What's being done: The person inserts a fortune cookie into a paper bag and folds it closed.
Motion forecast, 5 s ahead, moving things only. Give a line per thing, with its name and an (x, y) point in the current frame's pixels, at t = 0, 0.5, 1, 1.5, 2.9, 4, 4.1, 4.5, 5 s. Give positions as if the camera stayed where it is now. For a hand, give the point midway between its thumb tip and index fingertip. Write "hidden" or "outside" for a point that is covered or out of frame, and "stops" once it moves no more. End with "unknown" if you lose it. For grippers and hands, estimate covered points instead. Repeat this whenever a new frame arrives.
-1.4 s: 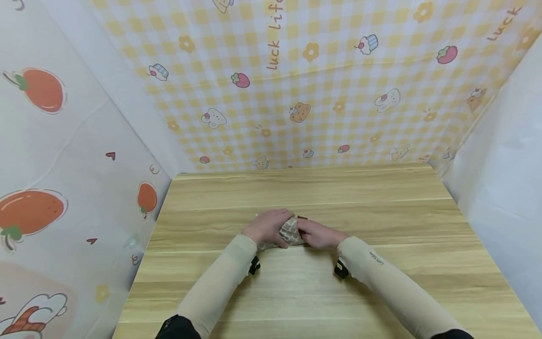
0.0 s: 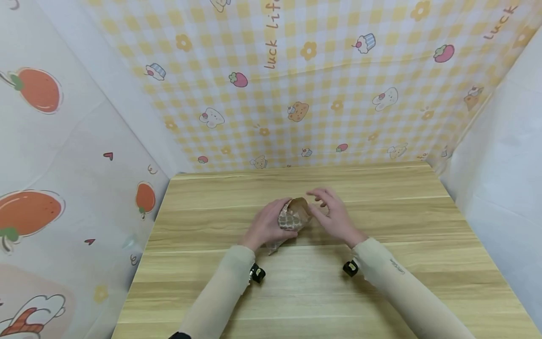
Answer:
patterned brown paper bag: (290, 221) (299, 217) (307, 222) (307, 225) (303, 233) (304, 243) stops
fortune cookie: hidden (295, 205) (301, 209) (302, 214) hidden hidden hidden hidden hidden
left hand: (291, 218) (297, 207) (300, 213) (299, 218) (295, 212) (283, 216) (283, 217) (290, 215) (293, 217)
right hand: (305, 201) (300, 209) (307, 207) (308, 212) (305, 210) (315, 216) (315, 215) (309, 211) (306, 214)

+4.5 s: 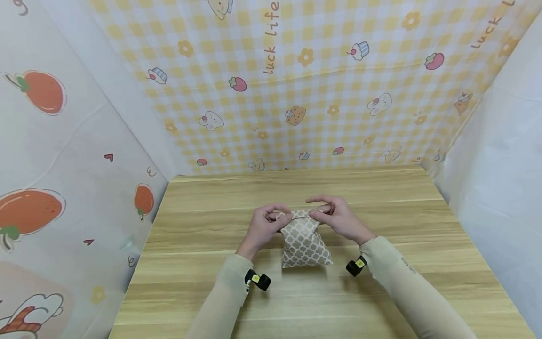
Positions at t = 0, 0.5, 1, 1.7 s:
right hand: (306, 211) (303, 215) (295, 221) (302, 219)

